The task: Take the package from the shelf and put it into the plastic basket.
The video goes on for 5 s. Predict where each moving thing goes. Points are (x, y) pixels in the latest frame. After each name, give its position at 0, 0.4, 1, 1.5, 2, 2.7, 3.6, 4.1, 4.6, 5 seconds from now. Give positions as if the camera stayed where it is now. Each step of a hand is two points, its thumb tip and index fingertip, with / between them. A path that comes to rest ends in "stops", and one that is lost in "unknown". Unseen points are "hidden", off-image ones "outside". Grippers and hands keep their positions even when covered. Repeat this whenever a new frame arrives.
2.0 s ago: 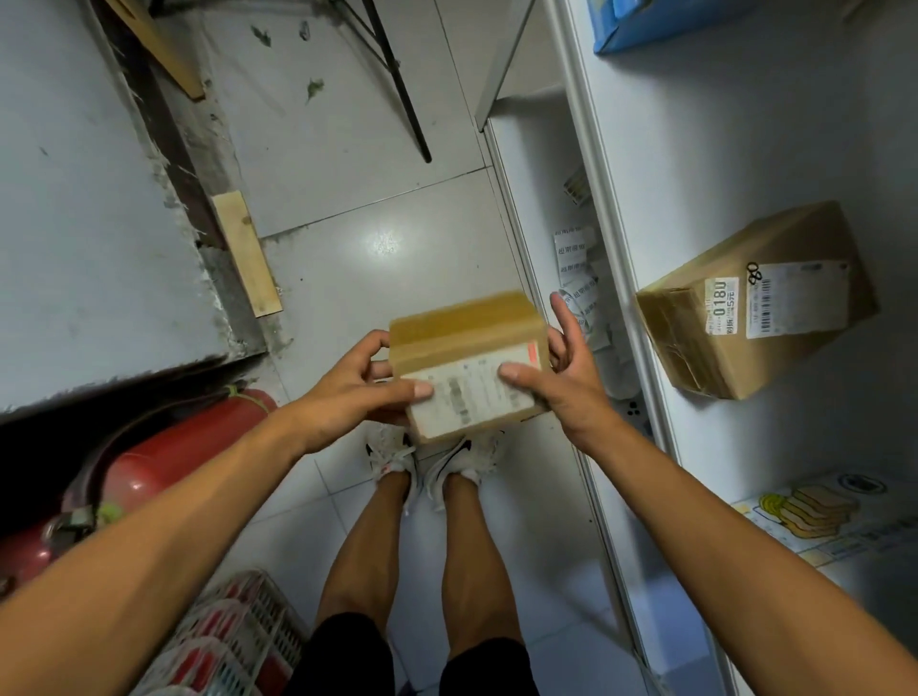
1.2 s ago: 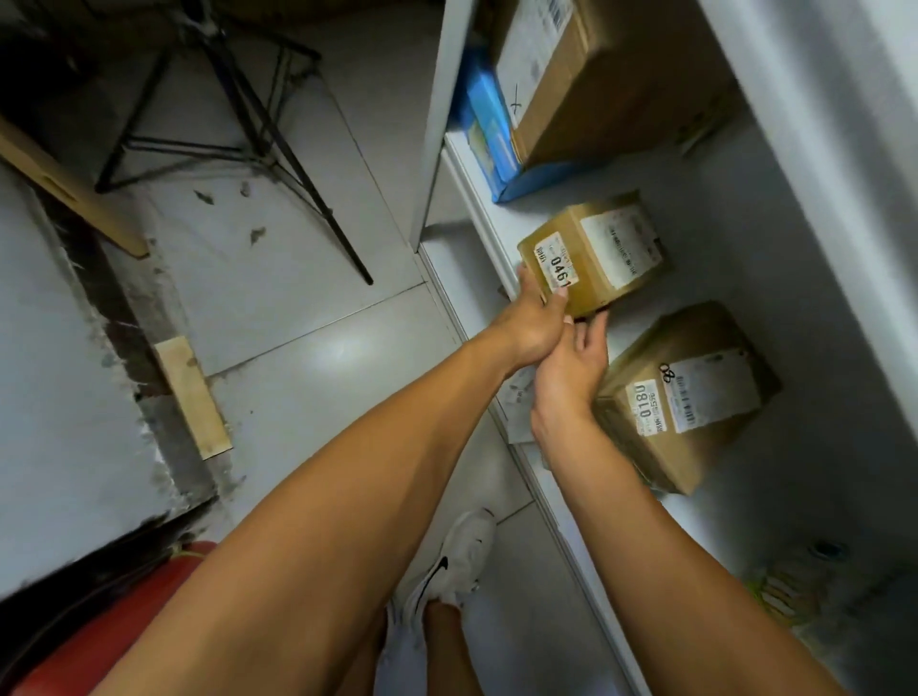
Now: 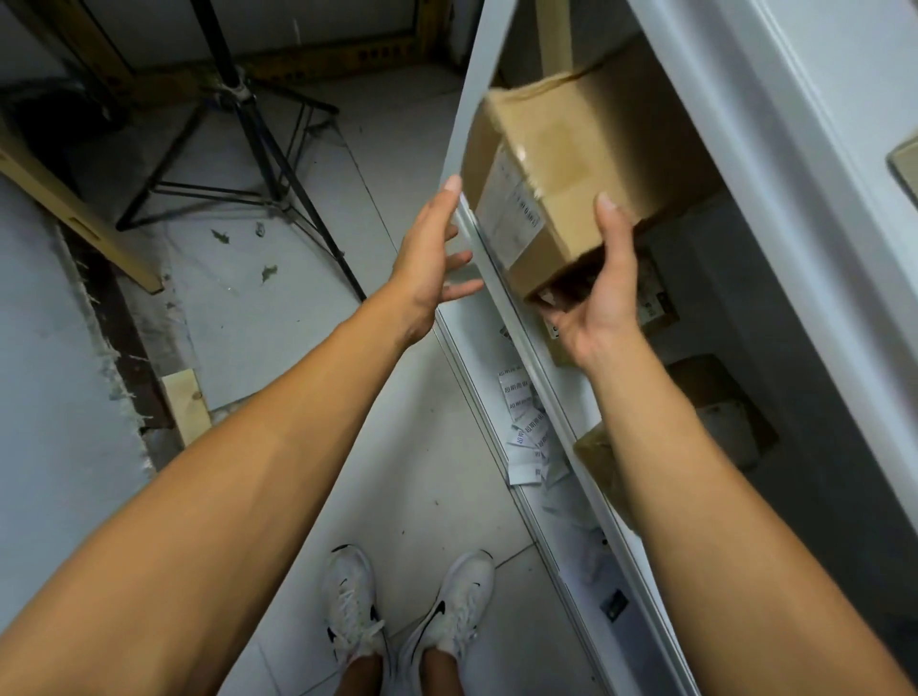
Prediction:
cardboard box with X-marked label: (581, 172) (458, 292) (401, 428) (413, 470) (391, 506) outside outside outside outside outside
left hand: (456, 186)/(457, 193) (359, 257)/(396, 317) (313, 457)/(354, 416) (326, 445)/(342, 436) (309, 513)/(308, 460) outside outside outside outside outside
right hand: (592, 194)/(570, 222) (470, 383)/(538, 276) (499, 381)/(453, 397) (463, 407)/(458, 431) (413, 448)/(419, 429) outside outside outside outside outside

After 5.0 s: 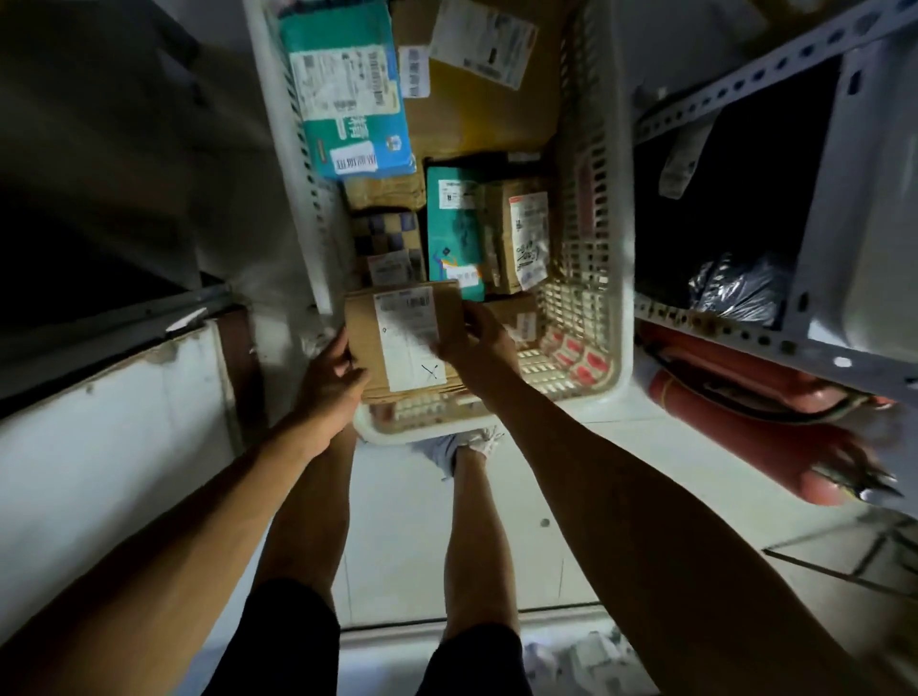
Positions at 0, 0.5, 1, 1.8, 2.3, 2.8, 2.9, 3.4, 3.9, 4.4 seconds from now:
cardboard box with X-marked label: (407, 340) (415, 357) (412, 356) (417, 347) (417, 347) hidden hidden hidden hidden hidden
left hand: (369, 373)/(357, 324) (391, 375)/(379, 374) (395, 381)/(384, 355) (471, 492)/(476, 457) outside outside outside outside outside outside
right hand: (434, 343)/(451, 305) (442, 366)/(464, 328) (451, 373)/(471, 331) (543, 532)/(551, 504) outside outside outside outside outside outside

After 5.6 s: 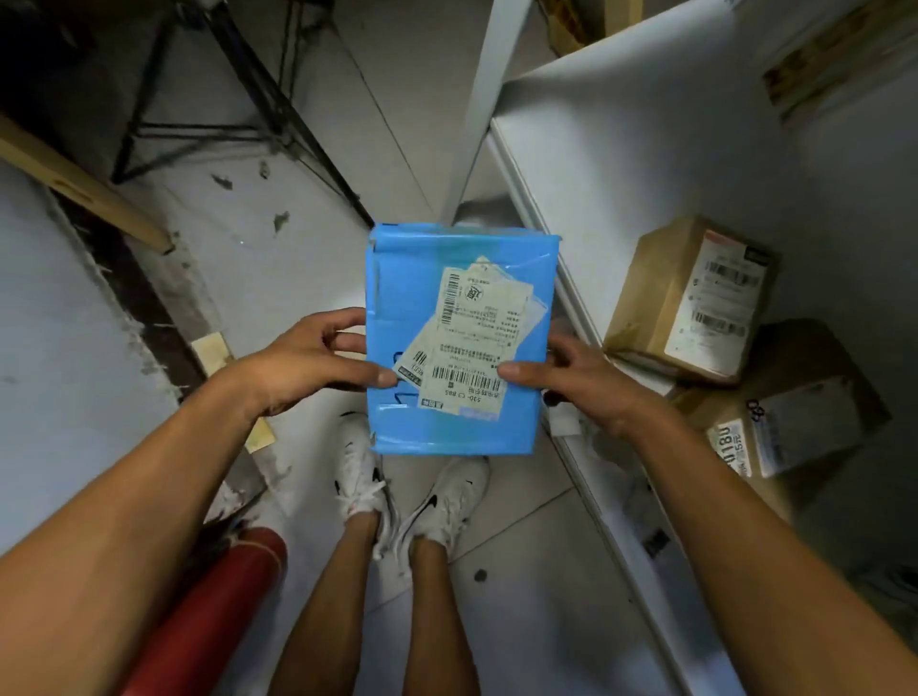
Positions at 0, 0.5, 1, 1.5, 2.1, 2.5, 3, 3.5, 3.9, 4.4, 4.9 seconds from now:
blue box with white labels: (459, 339) (435, 381) (466, 355) (474, 380) (376, 331) (432, 378) (516, 269) (619, 135) (603, 161) stops
left hand: (389, 392)/(403, 327) (381, 388)/(378, 323) (381, 397)/(395, 327) (440, 427)/(418, 342) (314, 373)/(363, 363) (358, 338)/(353, 410) (442, 259)/(451, 267) (450, 205)/(473, 192) (612, 383)/(631, 361) unknown
right hand: (497, 382)/(497, 343) (494, 377)/(486, 319) (492, 421)/(483, 350) (500, 453)/(469, 415) (375, 346)/(432, 342) (472, 327)/(474, 387) (518, 359)/(515, 328) (569, 246)/(618, 213) (718, 448)/(715, 390) unknown

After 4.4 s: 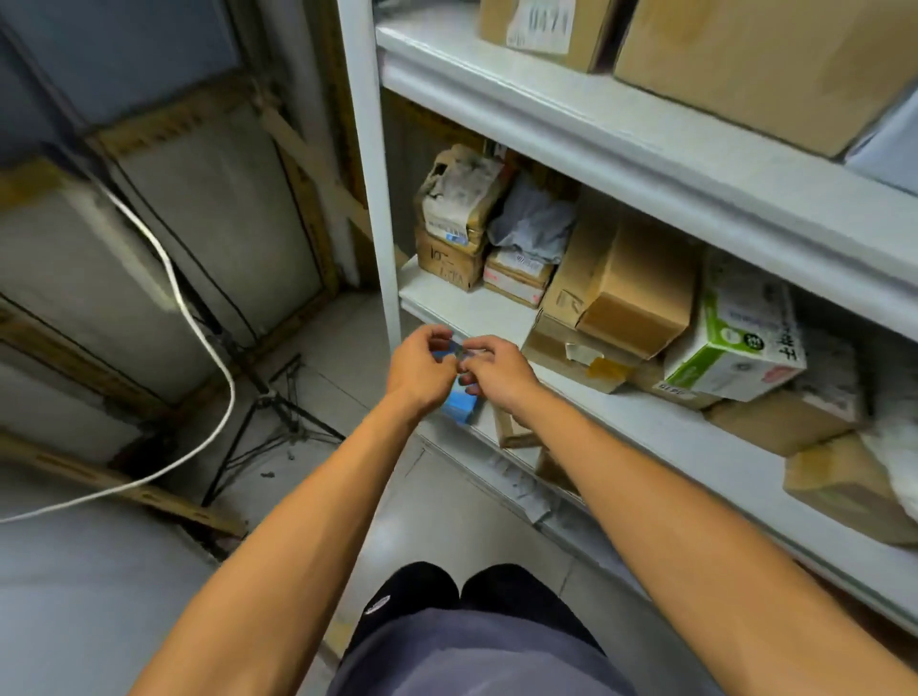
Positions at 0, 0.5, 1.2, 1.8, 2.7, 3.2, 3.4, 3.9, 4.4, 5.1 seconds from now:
torn cardboard box with red and blue label: (462, 197) (461, 207) (482, 255) (473, 296) (449, 356) (435, 351) (460, 336) (501, 289) (500, 283) (525, 256)
taped brown box with handwriting and white labels: (449, 255) (449, 255) (449, 255) (449, 255) (449, 255) (449, 255) (449, 255) (449, 255) (458, 205) (440, 208)
left hand: (451, 357)/(450, 334) (467, 221)/(409, 197) (449, 244)/(434, 236) (429, 281)/(421, 272) (398, 309)/(409, 332) (391, 337)/(415, 344) (417, 297)/(435, 276) (455, 260)/(440, 229) (446, 233)/(442, 214) (476, 231)/(459, 218)
right hand: (469, 365)/(462, 349) (477, 221)/(500, 205) (497, 238)/(499, 235) (485, 268)/(497, 263) (482, 309)/(462, 342) (458, 322)/(451, 335) (474, 333)/(472, 332) (495, 311)/(499, 295) (505, 299)/(506, 285) (536, 273)/(530, 272)

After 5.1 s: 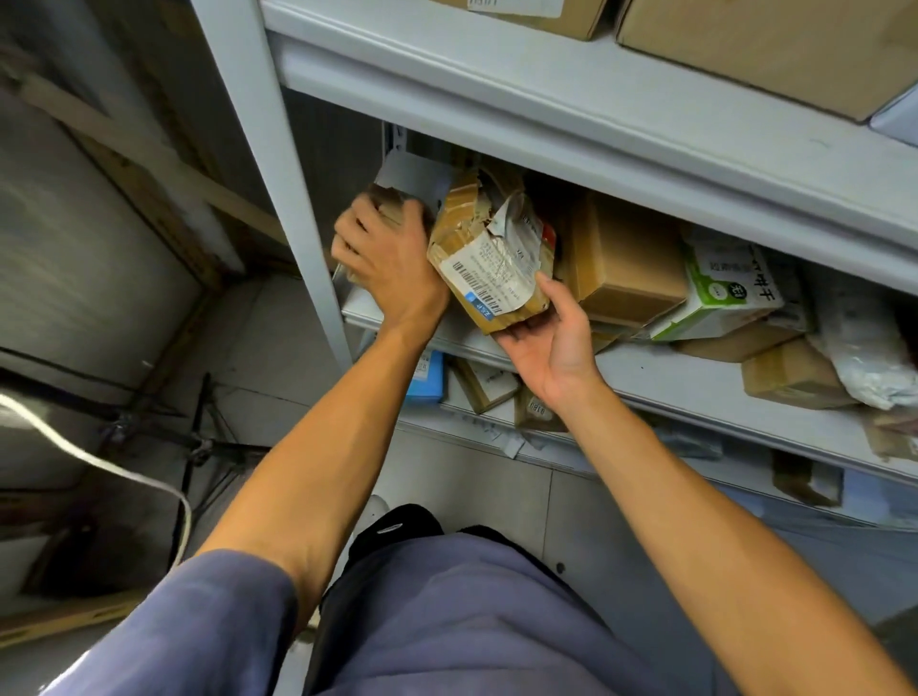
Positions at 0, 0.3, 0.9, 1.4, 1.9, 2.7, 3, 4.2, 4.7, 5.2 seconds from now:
torn cardboard box with red and blue label: (492, 247) (487, 238) (388, 207) (383, 222) (380, 219) (380, 219) (380, 219) hidden hidden hidden
taped brown box with handwriting and white labels: (382, 215) (388, 291) (360, 378) (345, 400) (357, 413) (382, 406) (415, 422) (803, 649) outside outside
left hand: (432, 233)/(407, 222) (439, 318)/(399, 292) (399, 406)/(358, 371) (376, 427)/(340, 392) (363, 426)/(339, 383) (340, 371)/(328, 330) (370, 382)/(382, 403) (821, 628)/(821, 617) outside outside
right hand: (529, 281)/(512, 273) (525, 266)/(507, 258) (399, 196)/(417, 188) (401, 222)/(423, 194) (337, 269)/(336, 260) (408, 395)/(376, 397) (419, 409)/(408, 405) (834, 663)/(781, 632) outside outside

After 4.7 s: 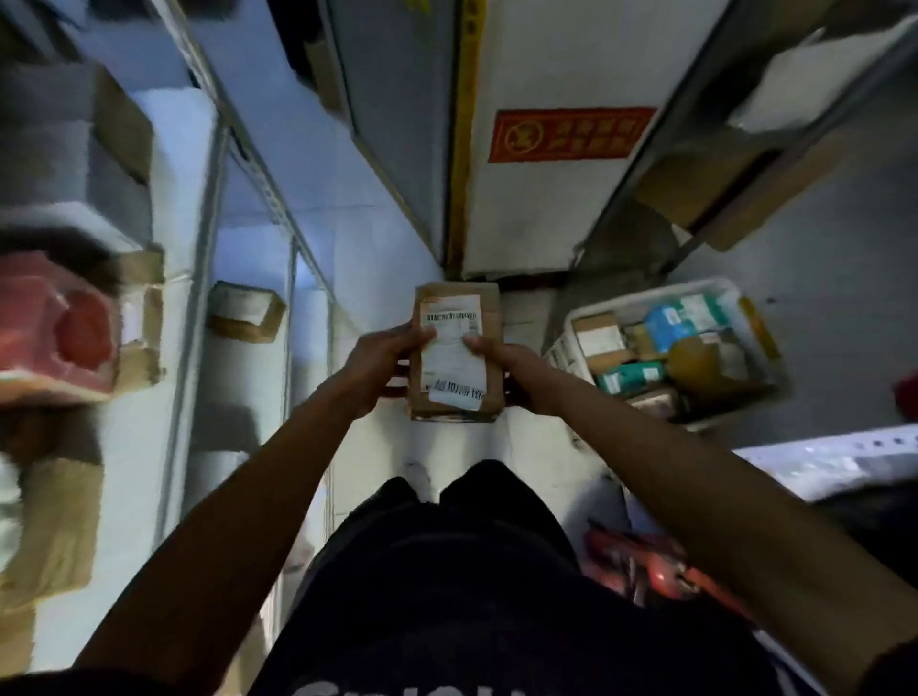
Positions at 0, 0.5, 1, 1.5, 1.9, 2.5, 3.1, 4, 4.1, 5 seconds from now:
taped brown box with handwriting and white labels: (456, 350) (595, 254) (712, 240) (724, 273) (674, 314) (654, 318) (740, 268) hidden hidden hidden
left hand: (432, 330)/(437, 333) (589, 224)/(584, 240) (711, 219)/(698, 233) (723, 268)/(708, 276) (663, 305)/(666, 308) (644, 317)/(643, 320) (725, 275)/(715, 284) (657, 369)/(651, 359) (636, 405)/(633, 392) outside
right hand: (464, 341)/(460, 355) (608, 246)/(590, 266) (717, 243)/(696, 257) (712, 282)/(720, 306) (663, 322)/(672, 340) (636, 330)/(641, 348) (698, 315)/(699, 325) (628, 376)/(614, 399) (599, 409)/(584, 429) outside

